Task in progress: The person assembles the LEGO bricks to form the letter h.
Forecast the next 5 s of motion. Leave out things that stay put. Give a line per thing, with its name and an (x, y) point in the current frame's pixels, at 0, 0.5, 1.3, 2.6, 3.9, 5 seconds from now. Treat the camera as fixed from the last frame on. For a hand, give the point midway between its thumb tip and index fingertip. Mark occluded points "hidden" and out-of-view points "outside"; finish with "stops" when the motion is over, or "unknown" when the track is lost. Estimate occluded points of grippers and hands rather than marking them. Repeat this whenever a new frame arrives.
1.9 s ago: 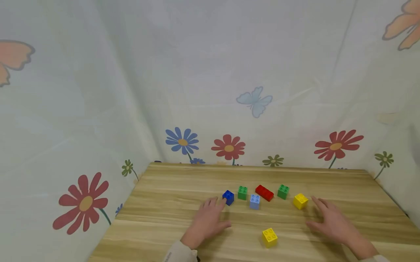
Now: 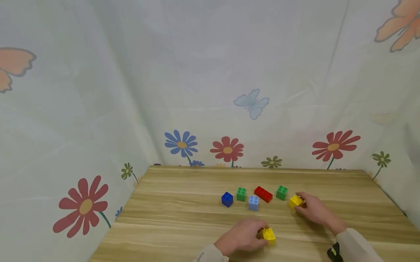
yellow square brick: (268, 237) (263, 233) (261, 231) stops
yellow square brick: (296, 202) (294, 205) (289, 211) (267, 220) (259, 221) (258, 220)
left hand: (264, 233) (260, 230) (256, 228) (252, 225) stops
right hand: (288, 199) (288, 201) (280, 208) (258, 218) (252, 219) (250, 217)

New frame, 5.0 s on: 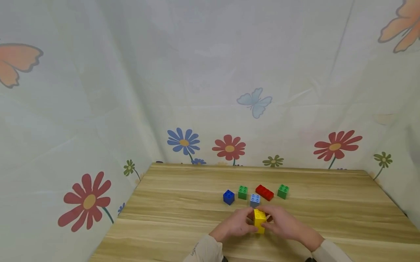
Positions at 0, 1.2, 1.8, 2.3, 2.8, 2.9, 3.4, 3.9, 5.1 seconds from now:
yellow square brick: (260, 229) (259, 229) (260, 229) (259, 230) (259, 229) (259, 229) (260, 229) (255, 226) (213, 205)
yellow square brick: (260, 218) (260, 218) (260, 218) (260, 218) (260, 218) (260, 219) (260, 218) (255, 217) (212, 197)
left hand: (253, 220) (253, 221) (253, 221) (253, 222) (253, 223) (253, 223) (254, 221) (249, 220) (209, 200)
right hand: (251, 215) (252, 215) (251, 216) (251, 216) (251, 216) (251, 216) (252, 217) (252, 215) (264, 211)

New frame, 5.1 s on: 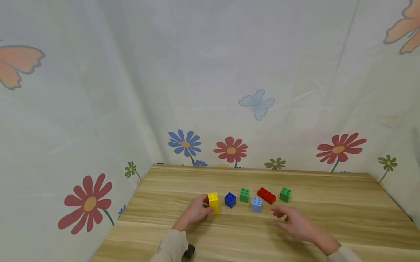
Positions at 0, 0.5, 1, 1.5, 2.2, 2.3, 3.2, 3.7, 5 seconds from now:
yellow square brick: (215, 207) (213, 200) (212, 196) stops
yellow square brick: (213, 199) (211, 192) (211, 188) stops
dark blue square brick: (230, 200) (230, 200) (230, 200) (230, 200) (230, 200) (230, 200) (230, 200) (231, 199) (235, 211)
green square brick: (285, 194) (285, 194) (285, 194) (285, 194) (285, 194) (285, 194) (286, 194) (285, 194) (280, 203)
left hand: (210, 203) (207, 196) (207, 192) (205, 201) (220, 203) (222, 202) (226, 197) (227, 197) (232, 208)
right hand: (266, 214) (265, 215) (265, 215) (266, 214) (279, 201) (280, 198) (280, 190) (278, 191) (272, 200)

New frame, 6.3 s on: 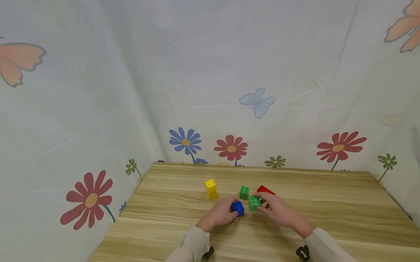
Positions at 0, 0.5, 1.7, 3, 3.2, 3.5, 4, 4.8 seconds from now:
green square brick: (255, 204) (247, 202) (239, 202) stops
right hand: (248, 199) (242, 198) (235, 197) stops

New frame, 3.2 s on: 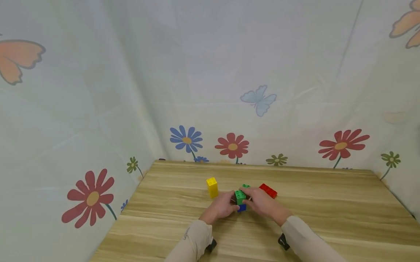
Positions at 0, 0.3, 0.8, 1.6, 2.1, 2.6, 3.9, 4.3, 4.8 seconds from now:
left hand: (235, 201) (235, 200) (235, 200) (235, 200) (230, 201) (216, 202) (207, 186) stops
right hand: (236, 194) (236, 193) (236, 193) (237, 193) (242, 192) (256, 193) (262, 190) stops

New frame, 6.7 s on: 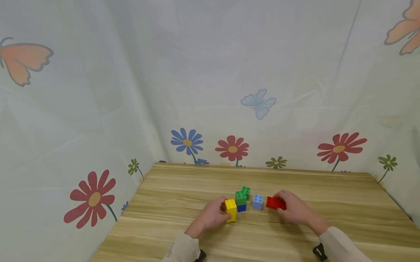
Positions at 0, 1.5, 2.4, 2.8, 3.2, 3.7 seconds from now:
yellow square brick: (232, 215) (250, 228) (254, 231) stops
yellow square brick: (231, 207) (249, 220) (254, 224) stops
red rectangular brick: (276, 203) (265, 214) (261, 217) stops
left hand: (226, 209) (244, 222) (250, 221) stops
right hand: (269, 202) (258, 212) (252, 215) stops

